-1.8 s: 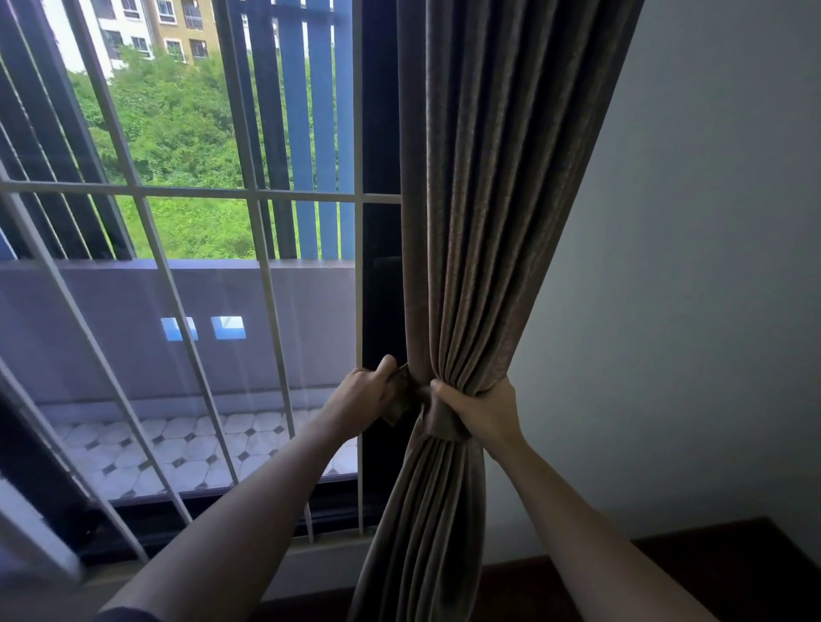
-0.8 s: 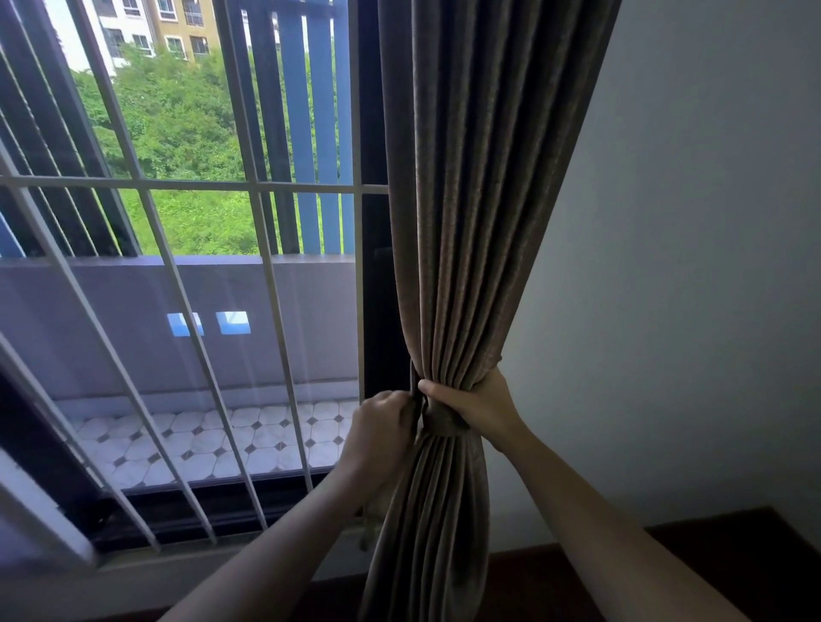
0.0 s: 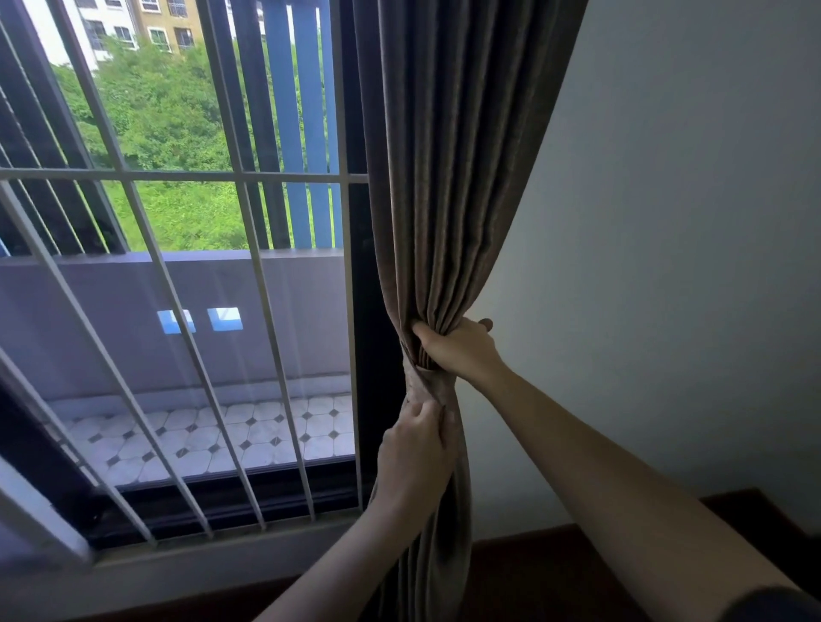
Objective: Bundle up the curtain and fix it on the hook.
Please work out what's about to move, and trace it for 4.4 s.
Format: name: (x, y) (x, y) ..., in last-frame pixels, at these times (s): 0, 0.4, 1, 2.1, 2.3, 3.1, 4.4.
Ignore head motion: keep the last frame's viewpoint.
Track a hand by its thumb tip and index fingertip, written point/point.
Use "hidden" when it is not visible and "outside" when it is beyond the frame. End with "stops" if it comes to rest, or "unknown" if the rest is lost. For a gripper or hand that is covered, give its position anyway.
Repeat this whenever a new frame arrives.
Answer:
brown pleated curtain: (439, 263) (443, 278) (438, 288) (427, 268) (428, 263) (439, 268) (451, 287)
brown fabric tieback strap: (428, 385) (434, 388) (460, 394) (460, 374) (459, 370) (460, 374) (445, 378)
left hand: (451, 405)/(445, 425) (480, 446)/(476, 436) (468, 357)/(391, 315) (435, 342)/(396, 305) (438, 345)/(406, 307) (448, 346)/(413, 311) (415, 392)/(428, 387)
right hand: (414, 317)/(428, 329) (433, 413)/(432, 348) (468, 392)/(448, 358) (496, 356)/(507, 345) (490, 347)/(497, 341) (486, 350)/(475, 345) (462, 395)/(451, 395)

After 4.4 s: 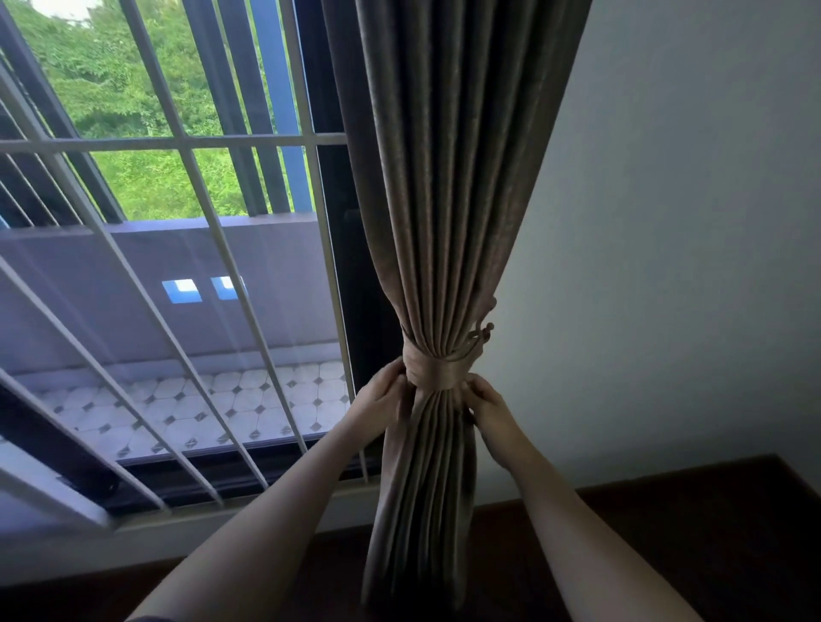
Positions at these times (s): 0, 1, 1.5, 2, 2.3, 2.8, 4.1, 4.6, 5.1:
brown pleated curtain: (444, 263) (437, 270) (433, 288) (437, 289) (439, 283) (443, 286) (443, 302) (440, 301) (432, 288)
left hand: (404, 381)/(419, 373) (416, 415)/(403, 377) (388, 413)/(384, 409) (409, 444)/(399, 442) (384, 391)/(386, 380) (400, 391)/(407, 405) (386, 419)/(393, 387) (386, 408)/(387, 379) (380, 408)/(386, 386)
right hand: (456, 382)/(444, 383) (448, 409)/(449, 395) (445, 408)/(456, 409) (474, 423)/(459, 408) (468, 381)/(458, 374) (457, 391)/(450, 396) (468, 418)/(455, 386) (462, 422)/(464, 400) (463, 420)/(465, 431)

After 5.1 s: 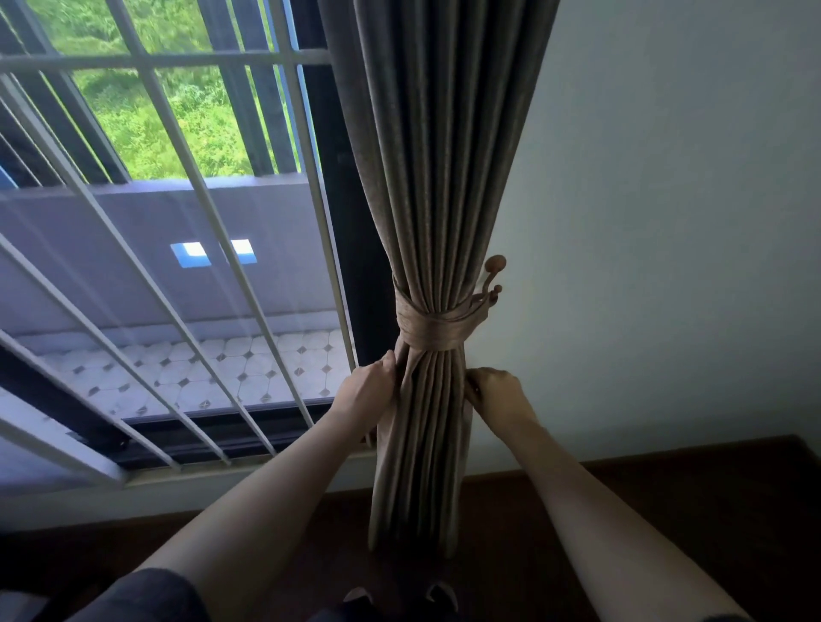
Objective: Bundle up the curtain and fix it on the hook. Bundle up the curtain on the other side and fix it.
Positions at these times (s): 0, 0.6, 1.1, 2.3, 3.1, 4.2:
brown pleated curtain: (436, 237) (439, 256) (439, 256) hidden hidden hidden
left hand: (381, 370)/(388, 348) (359, 352)/(347, 353) (175, 362)/(167, 342) outside outside outside
right hand: (469, 385)/(471, 397) (455, 361)/(452, 377) (210, 363)/(228, 335) outside outside outside

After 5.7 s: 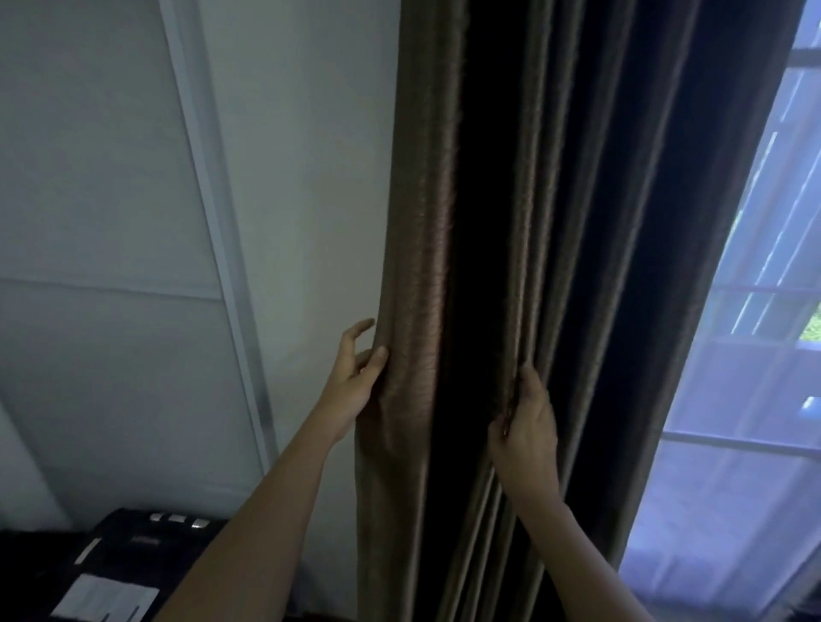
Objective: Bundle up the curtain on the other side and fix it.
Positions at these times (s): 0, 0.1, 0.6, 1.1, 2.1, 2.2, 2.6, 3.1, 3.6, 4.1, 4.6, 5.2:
brown pleated curtain: (539, 308) (539, 304) (525, 305) (534, 324) (539, 338) (539, 339) (542, 337) (540, 326) (548, 326) stops
left hand: (384, 344)/(385, 329) (388, 348)/(399, 344) (385, 358)/(384, 359) (427, 371)/(433, 363) (437, 376)/(444, 351) (442, 392)/(453, 369) (450, 382)/(452, 365) (450, 379)/(456, 359) (479, 390)/(478, 371) (460, 384)/(470, 380) (492, 397)/(507, 399) (501, 388)/(507, 391)
right hand: (496, 420)/(515, 370) (474, 416)/(491, 376) (406, 438)/(412, 414) (397, 479)/(398, 431) (433, 465)/(438, 416) (435, 467)/(437, 418) (456, 447)/(470, 405) (445, 462)/(448, 408) (448, 466)/(452, 420) (490, 444)/(486, 396) (471, 489)/(465, 457) (519, 448)/(536, 405)

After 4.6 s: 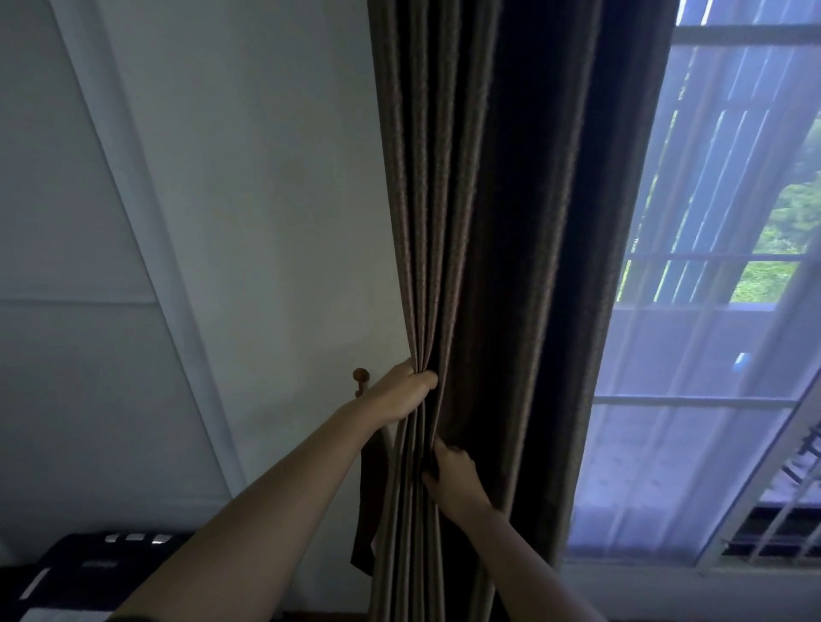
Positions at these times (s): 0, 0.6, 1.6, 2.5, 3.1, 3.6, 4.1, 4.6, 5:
brown pleated curtain: (494, 308) (500, 303) (502, 302) (460, 293) (458, 297) (454, 301) (413, 313) (443, 329) (440, 319)
left hand: (436, 379)/(451, 380) (445, 369)/(452, 372) (474, 385)/(479, 385) (452, 374)/(454, 363) (457, 382)/(449, 378) (447, 389)/(454, 386) (417, 413)/(428, 392) (437, 406)/(454, 401) (429, 405)/(445, 404)
right hand: (427, 470)/(421, 440) (467, 426)/(481, 382) (452, 448)/(442, 408) (474, 444)/(455, 401) (452, 438)/(439, 398) (471, 365)/(464, 370) (436, 370)/(438, 383) (458, 370)/(458, 352) (457, 382)/(443, 366)

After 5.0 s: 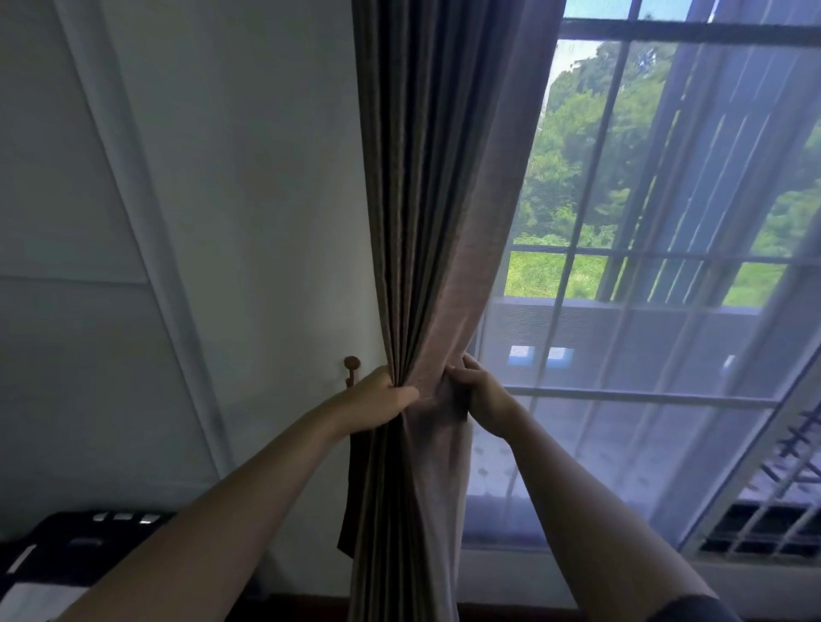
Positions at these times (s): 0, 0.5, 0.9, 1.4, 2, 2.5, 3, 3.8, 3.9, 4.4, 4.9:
brown pleated curtain: (430, 308) (433, 302) (452, 306) (467, 301) (467, 302) (465, 304) (458, 298) (426, 296) (406, 293) (334, 290) (306, 283)
left hand: (415, 393)/(431, 392) (418, 389)/(428, 390) (440, 351)/(436, 348) (437, 354)/(435, 329) (445, 357)/(442, 340) (455, 365)/(453, 348) (486, 368)/(468, 352) (434, 334)/(418, 346) (417, 331)/(402, 343) (349, 327)/(333, 345) (325, 320)/(311, 343)
right hand: (444, 371)/(431, 356) (439, 367)/(448, 369) (457, 382)/(455, 367) (484, 386)/(459, 375) (482, 395)/(453, 385) (467, 398)/(443, 390) (446, 398)/(424, 398) (432, 395)/(437, 398) (440, 394)/(441, 397) (399, 413)/(396, 417) (347, 435)/(349, 436)

